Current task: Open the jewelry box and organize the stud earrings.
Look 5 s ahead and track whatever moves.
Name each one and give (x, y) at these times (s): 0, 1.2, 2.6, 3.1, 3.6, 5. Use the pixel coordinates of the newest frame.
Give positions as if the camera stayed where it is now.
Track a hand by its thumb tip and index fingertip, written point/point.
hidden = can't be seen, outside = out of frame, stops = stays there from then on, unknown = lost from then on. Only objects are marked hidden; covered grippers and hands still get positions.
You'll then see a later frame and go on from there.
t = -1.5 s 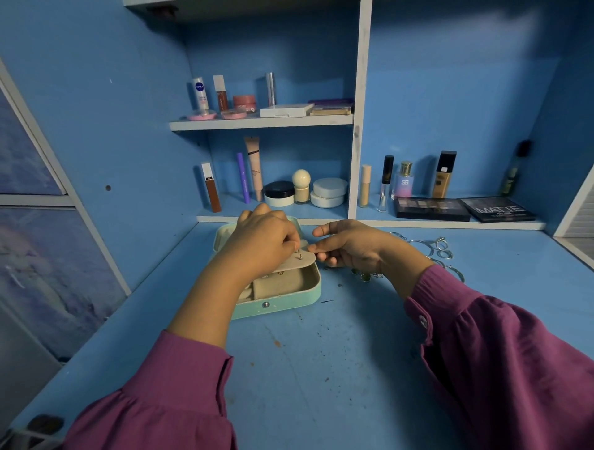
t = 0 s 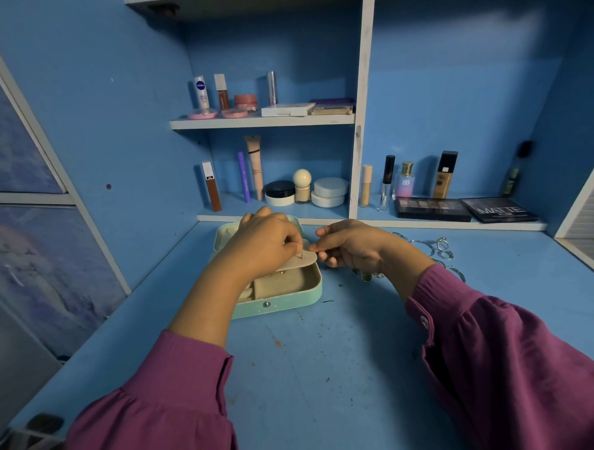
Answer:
mint jewelry box with hinged earring panel: (277, 273) (275, 273) (274, 271) (260, 257) (260, 253) (260, 250)
left hand: (302, 238)/(304, 244) (301, 234)/(303, 239) (297, 235)/(299, 243) (199, 216)/(217, 211) (221, 239)/(222, 234) (221, 235)/(227, 230)
right hand: (310, 251)/(317, 235) (306, 249)/(315, 238) (306, 249)/(316, 235) (308, 231)/(299, 223) (310, 226)/(301, 215) (336, 239)/(337, 237)

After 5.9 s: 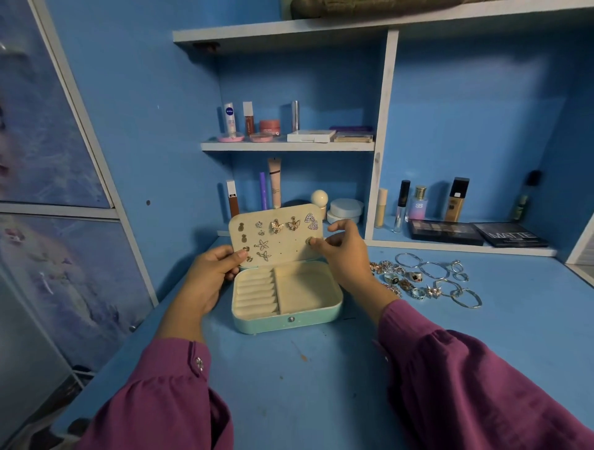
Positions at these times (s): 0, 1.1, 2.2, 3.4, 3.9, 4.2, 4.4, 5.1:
mint jewelry box with hinged earring panel: (281, 265) (267, 280) (282, 280) (288, 280) stops
left hand: (245, 253)/(250, 253) (352, 260)/(350, 268) (342, 321)/(351, 318) (306, 227)/(312, 227) (316, 252)/(324, 250) (311, 250)/(321, 239) stops
right hand: (312, 236)/(327, 230) (330, 262)/(323, 255) (327, 260)/(324, 252) (328, 261)/(327, 251) stops

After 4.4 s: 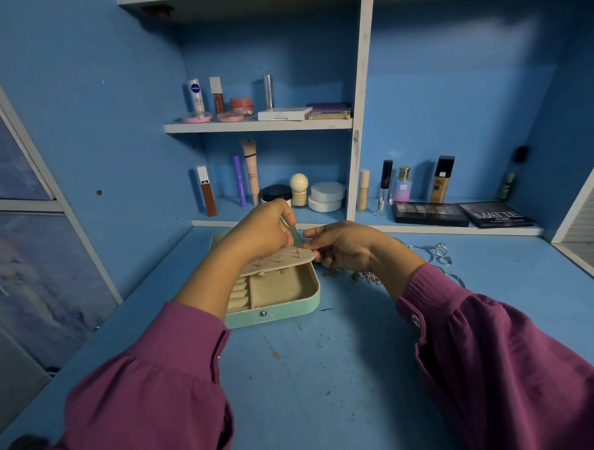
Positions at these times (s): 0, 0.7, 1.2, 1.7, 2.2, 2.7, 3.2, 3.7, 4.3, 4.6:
mint jewelry box with hinged earring panel: (265, 269) (266, 269) (265, 270) (265, 269) (265, 269) (265, 269) (266, 269) (258, 268) (257, 260) (257, 257)
left hand: (287, 238)/(295, 225) (287, 240)/(297, 229) (286, 241)/(297, 242) (286, 240)/(294, 245) (283, 240)/(293, 247) (282, 239)/(293, 247) (285, 240)/(293, 246) (254, 222)/(268, 222) (215, 253)/(215, 242) (222, 253)/(220, 240)
right hand: (305, 250)/(305, 238) (305, 249)/(306, 236) (305, 250)/(307, 236) (306, 250)/(307, 235) (306, 249)/(309, 234) (306, 250)/(309, 236) (306, 251)/(309, 235) (309, 253)/(297, 249) (290, 228)/(290, 228) (288, 224)/(286, 221)

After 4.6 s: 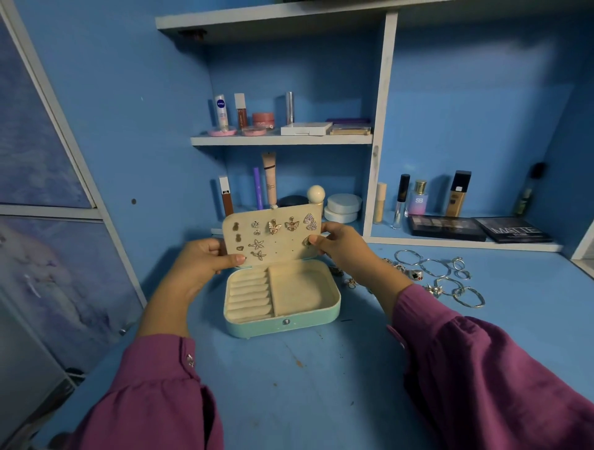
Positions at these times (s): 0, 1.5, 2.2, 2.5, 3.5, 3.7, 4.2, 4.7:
round green stud earring: hidden (370, 286) (330, 257) (311, 251) (306, 248) stops
left hand: (244, 261)/(242, 249) (240, 259)/(241, 250) (244, 246)/(242, 241) stops
right hand: (308, 235)/(306, 232) (367, 287)/(371, 284) (335, 255)/(330, 257) (316, 250)/(312, 250) (310, 248)/(305, 248) (311, 246)/(307, 245) (311, 245)/(309, 245) (307, 241)/(316, 236)

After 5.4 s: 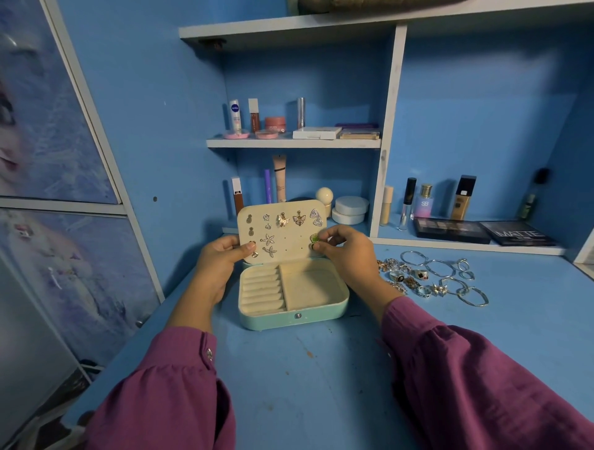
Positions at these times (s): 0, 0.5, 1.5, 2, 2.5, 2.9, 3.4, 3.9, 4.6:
mint jewelry box with hinged earring panel: (288, 263) (288, 262) (289, 263) (288, 264) (290, 270) (290, 273) (277, 274) (287, 275) (287, 276)
left hand: (254, 247)/(255, 238) (255, 247)/(255, 237) (254, 247)/(254, 237) (253, 250)/(252, 240) (242, 269)/(253, 258) (252, 221)/(262, 216) (371, 277)/(375, 276) (346, 309)/(354, 307) (350, 311)/(360, 306)
right hand: (313, 243)/(318, 240) (315, 242)/(317, 237) (316, 248)/(322, 243) (333, 232)/(323, 242) (332, 248)/(323, 250) (331, 255)/(328, 249) stops

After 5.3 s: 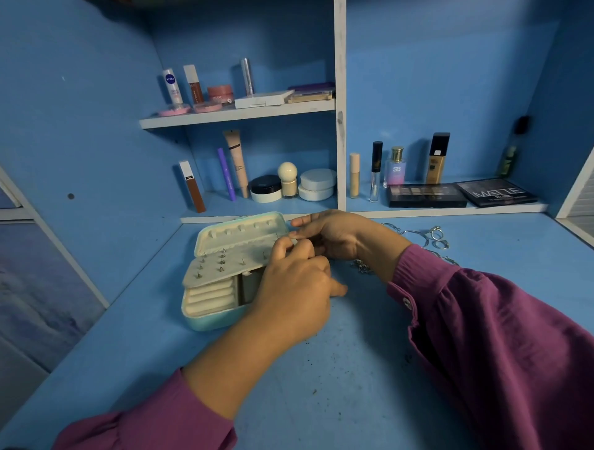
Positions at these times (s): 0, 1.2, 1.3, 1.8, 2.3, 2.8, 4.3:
mint jewelry box with hinged earring panel: (243, 265) (244, 265) (244, 265) (230, 266) (250, 265) stops
left hand: (332, 276)/(360, 273) (320, 294)/(320, 290) (317, 293)/(318, 289) (306, 229)/(306, 238) (262, 206)/(272, 217) (267, 223)/(274, 235) (266, 222)/(275, 233)

